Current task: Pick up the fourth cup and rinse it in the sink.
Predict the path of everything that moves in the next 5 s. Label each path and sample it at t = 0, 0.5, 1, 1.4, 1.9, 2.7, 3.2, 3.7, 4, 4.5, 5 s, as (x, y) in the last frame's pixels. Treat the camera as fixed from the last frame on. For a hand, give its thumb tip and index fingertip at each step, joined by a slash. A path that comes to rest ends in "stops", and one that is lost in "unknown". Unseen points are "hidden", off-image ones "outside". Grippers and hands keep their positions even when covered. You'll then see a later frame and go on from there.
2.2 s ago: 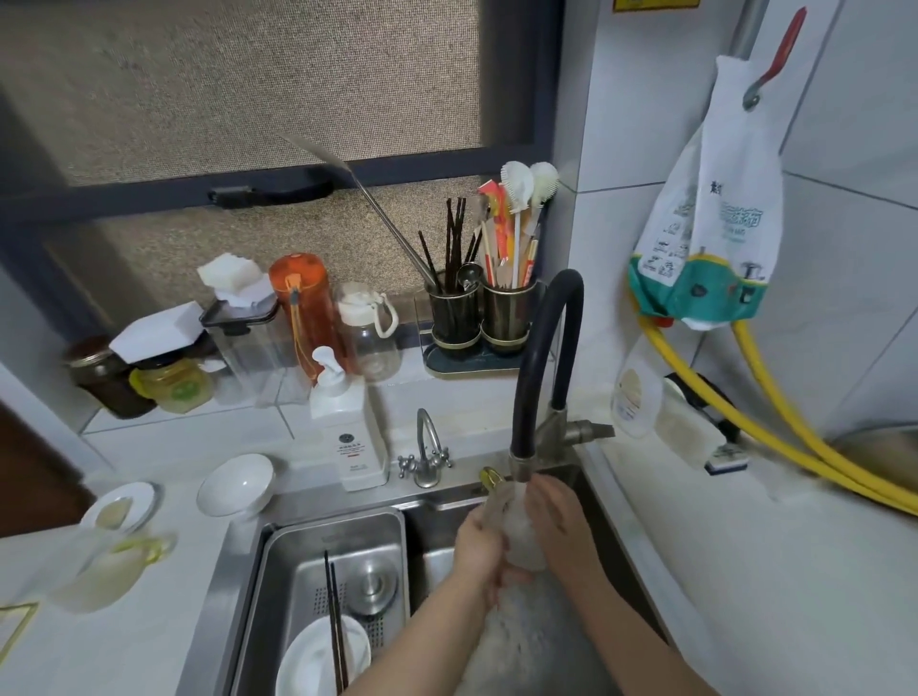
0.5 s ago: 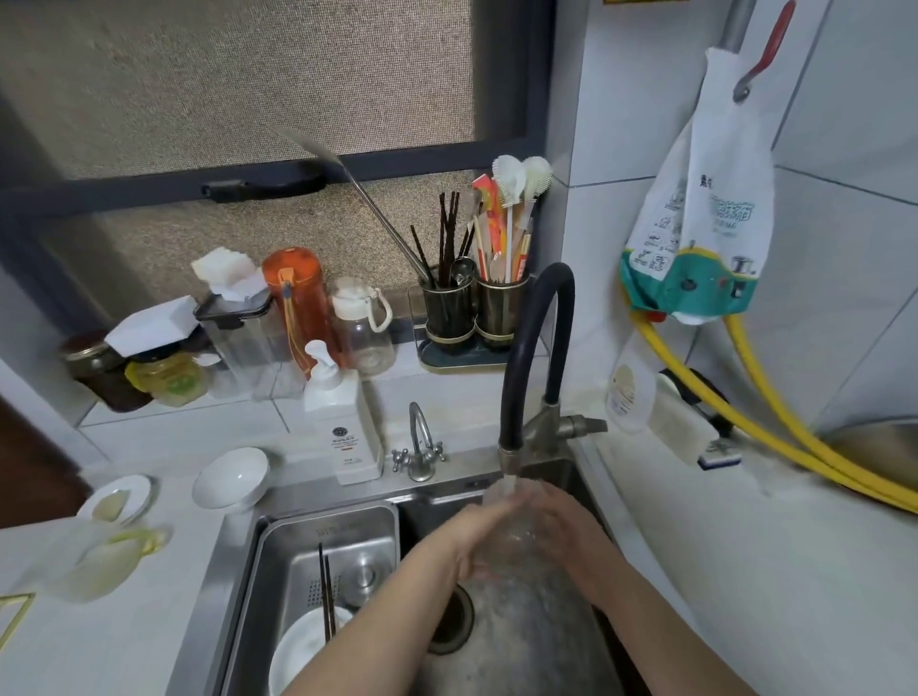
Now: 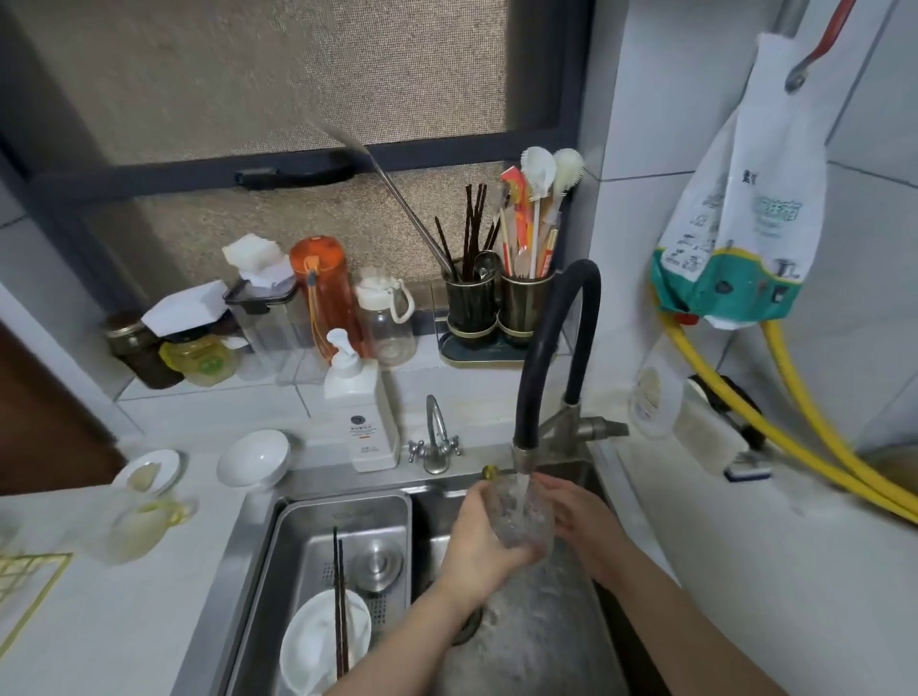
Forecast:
textured glass cup with gold handle: (519, 515) (541, 520) (535, 512) (544, 514) (546, 516) (510, 549) (493, 573) (464, 597) (460, 614) (443, 623) (312, 613)
left hand: (550, 552)/(508, 490) (533, 476)/(553, 499) (501, 467)/(548, 510) (508, 472)/(559, 522) (511, 471)/(561, 527) (485, 511)/(538, 581) (448, 511)/(472, 535) (458, 678)/(446, 546) outside/(445, 555) outside/(411, 599) outside/(263, 562)
right hand: (539, 491)/(525, 477) (554, 470)/(541, 470) (579, 446)/(618, 419) (581, 451)/(600, 427) (574, 432)/(603, 422) (509, 548)/(512, 516) (468, 585)/(519, 532) (425, 661)/(472, 558) outside/(486, 558) outside/(464, 579) outside/(321, 570)

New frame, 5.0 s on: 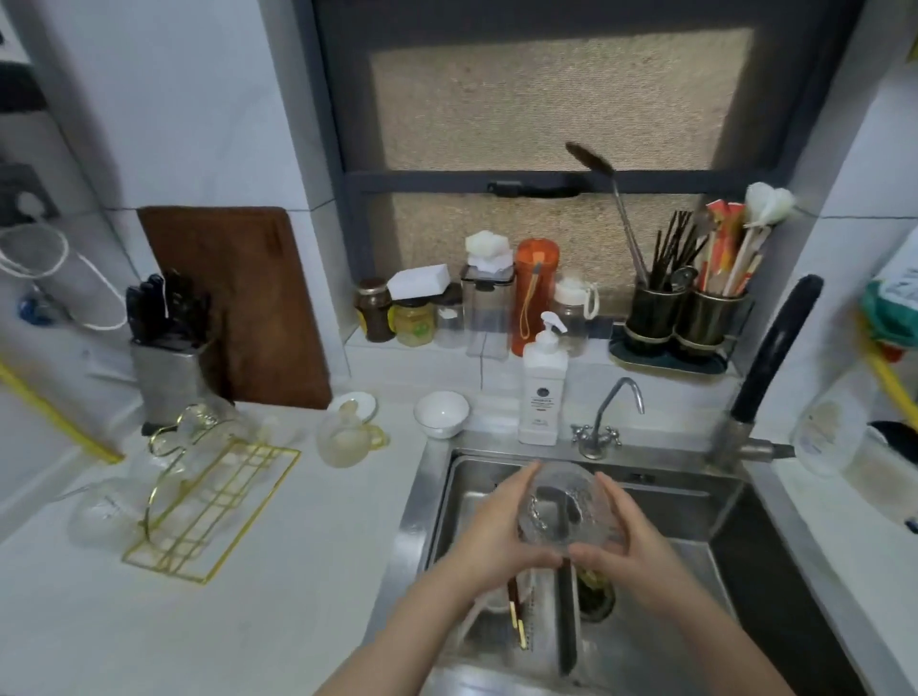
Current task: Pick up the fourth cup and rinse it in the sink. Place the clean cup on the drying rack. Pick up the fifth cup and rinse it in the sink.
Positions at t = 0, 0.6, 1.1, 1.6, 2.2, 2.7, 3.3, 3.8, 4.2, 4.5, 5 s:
textured glass cup with gold handle: (565, 509) (269, 443) (231, 446) (242, 459) (233, 457) (232, 440) (232, 440) (232, 440) (232, 440) (232, 440) hidden
textured glass cup with gold handle: (346, 438) (346, 438) (346, 438) (346, 438) (346, 438) (353, 436) (360, 446) (389, 442) (450, 466) (538, 508) (683, 575)
left hand: (572, 556)/(547, 456) (278, 482)/(261, 408) (246, 479)/(224, 419) (255, 488)/(233, 433) (264, 477)/(252, 423) (338, 445)/(320, 405) (351, 437)/(327, 418) (370, 444)/(356, 407) (417, 467)/(437, 411) (530, 525)/(533, 471) (691, 599)/(684, 538)
right hand: (563, 562)/(587, 474) (284, 481)/(314, 420) (251, 478)/(260, 444) (266, 490)/(282, 445) (285, 478)/(306, 444) (360, 443)/(377, 418) (382, 433)/(383, 431) (394, 447)/(387, 438) (469, 498)/(454, 473) (563, 538)/(561, 521) (749, 624)/(741, 608)

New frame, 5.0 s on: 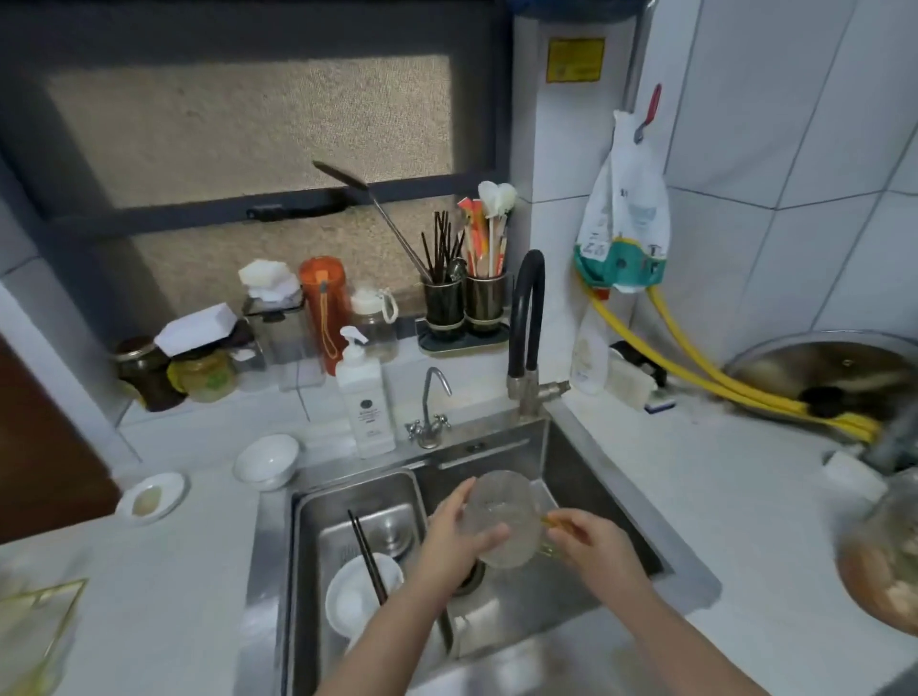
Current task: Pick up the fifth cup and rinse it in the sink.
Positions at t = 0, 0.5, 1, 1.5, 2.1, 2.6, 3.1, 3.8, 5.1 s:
textured glass cup with gold handle: (505, 518) (531, 494) (524, 467) (524, 432) (526, 425) (528, 428) (523, 436) (527, 437) (522, 455)
left hand: (504, 537)/(489, 489) (538, 520)/(514, 461) (548, 487)/(513, 437) (547, 449)/(519, 415) (551, 436)/(516, 407) (554, 429)/(512, 408) (544, 442)/(507, 412) (555, 444)/(512, 420) (518, 404)/(511, 429)
right hand: (547, 535)/(540, 525) (571, 510)/(562, 499) (560, 484)/(552, 470) (558, 400)/(559, 394) (569, 387)/(564, 383) (570, 386)/(562, 385) (571, 378)/(564, 382) (570, 383)/(567, 380) (553, 424)/(540, 447)

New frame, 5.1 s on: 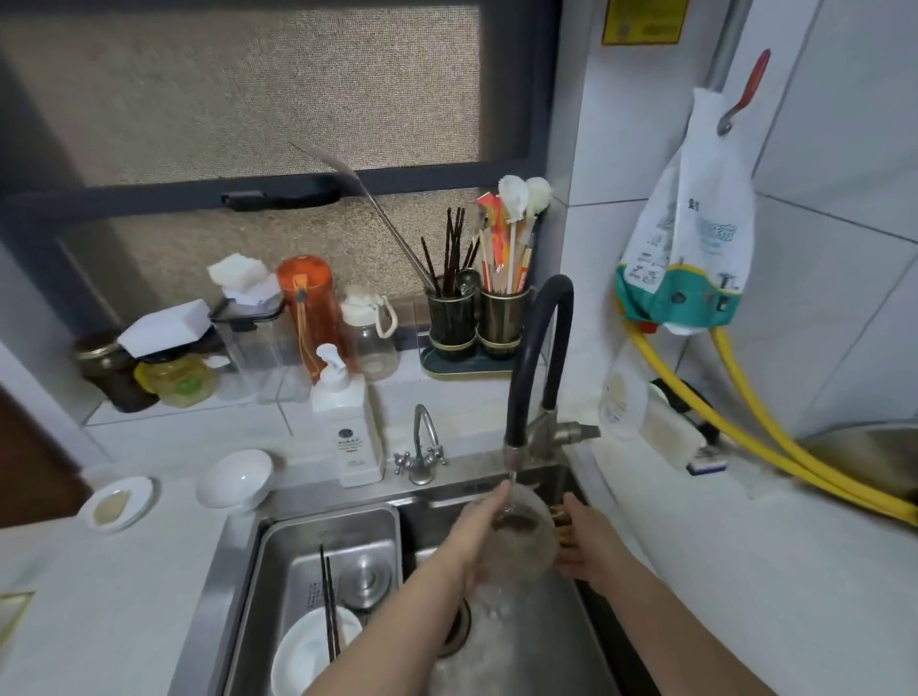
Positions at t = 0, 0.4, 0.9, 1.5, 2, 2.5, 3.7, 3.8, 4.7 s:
textured glass cup with gold handle: (516, 534) (479, 528) (531, 519) (518, 512) (486, 529) (507, 522) (498, 512) (503, 521) (492, 527)
left hand: (516, 476)/(508, 497) (465, 479)/(476, 508) (530, 487)/(526, 499) (523, 508)/(515, 483) (467, 473)/(485, 507) (480, 469)/(494, 509) (532, 552)/(507, 498) (533, 557)/(518, 503) (493, 472)/(490, 479)
right hand: (563, 496)/(543, 523) (501, 479)/(496, 503) (556, 469)/(540, 508) (538, 471)/(520, 498) (471, 497)/(473, 501) (516, 477)/(505, 482) (502, 507)/(496, 521) (491, 522)/(481, 526) (493, 493)/(473, 492)

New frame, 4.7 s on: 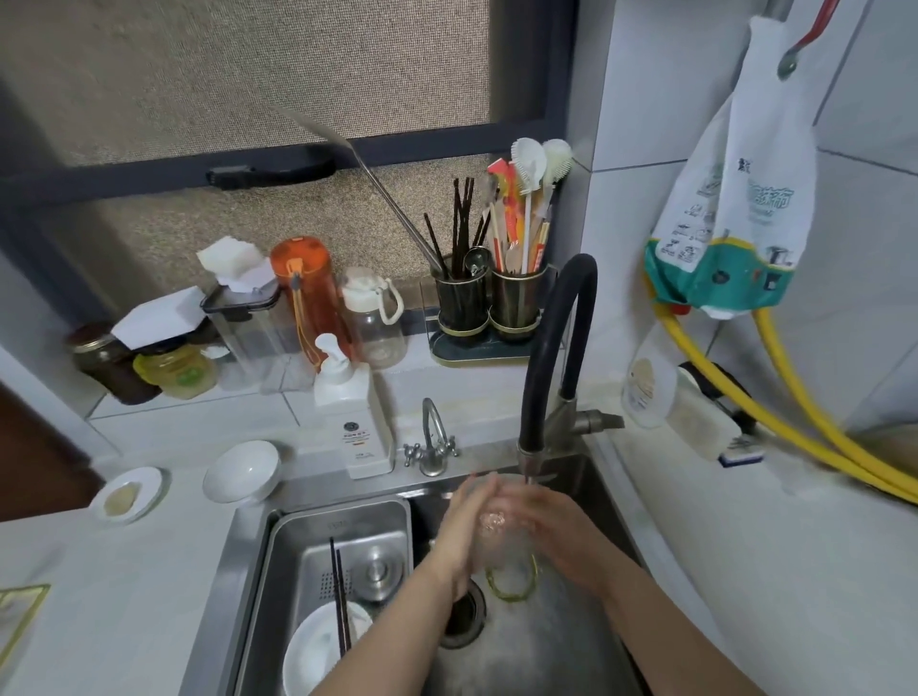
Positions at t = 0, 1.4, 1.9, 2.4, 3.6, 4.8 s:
textured glass cup with gold handle: (505, 534) (505, 520) (512, 526) (504, 528) (523, 527) (539, 525)
left hand: (505, 475)/(503, 478) (486, 475)/(517, 508) (510, 481)/(533, 517) (496, 473)/(525, 514) (548, 498)/(504, 490) (542, 484)/(548, 516)
right hand: (505, 498)/(484, 496) (486, 552)/(479, 552) (521, 568)/(484, 523) (505, 553)/(496, 546) (512, 495)/(496, 521) (554, 478)/(548, 460)

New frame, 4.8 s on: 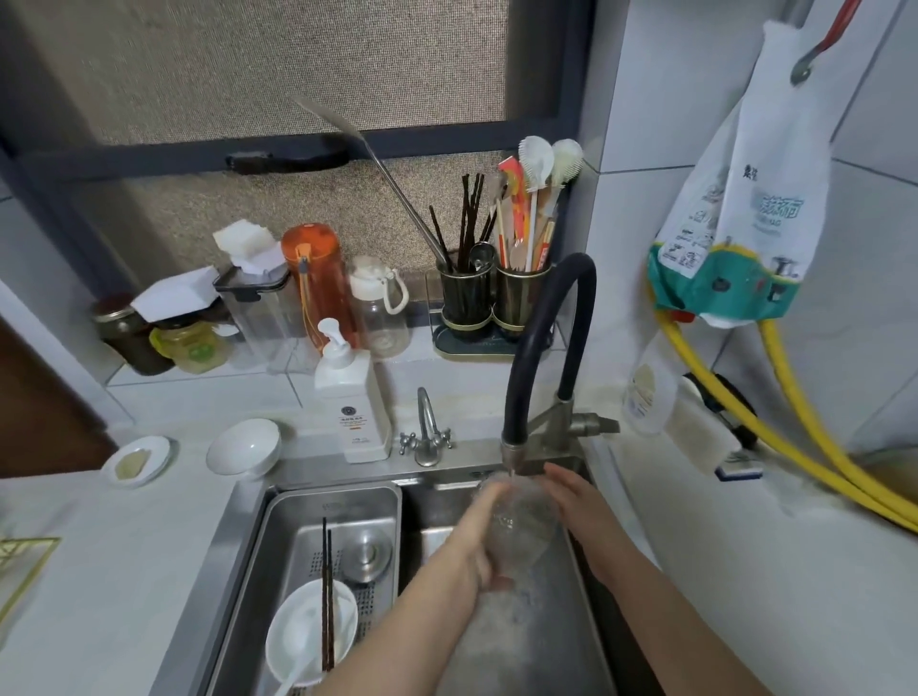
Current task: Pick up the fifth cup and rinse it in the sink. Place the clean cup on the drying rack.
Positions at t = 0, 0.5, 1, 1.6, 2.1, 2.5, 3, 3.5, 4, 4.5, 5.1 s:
textured glass cup with gold handle: (519, 521) (529, 509) (533, 511) (524, 529) (493, 579) (469, 590) (468, 617) (451, 667) (311, 692) outside outside
left hand: (524, 480)/(530, 512) (499, 467)/(546, 512) (503, 468)/(550, 525) (497, 485)/(543, 546) (456, 526)/(496, 587) (442, 551)/(455, 530) (427, 569)/(456, 574) (404, 620)/(442, 618) (250, 649)/(305, 653) outside outside
right hand: (538, 476)/(535, 458) (576, 457)/(590, 429) (569, 435)/(609, 412) (541, 449)/(550, 442) (504, 555)/(510, 529) (481, 571)/(494, 544) (484, 603)/(494, 579) (482, 653)/(473, 616) (326, 682)/(361, 622) outside outside

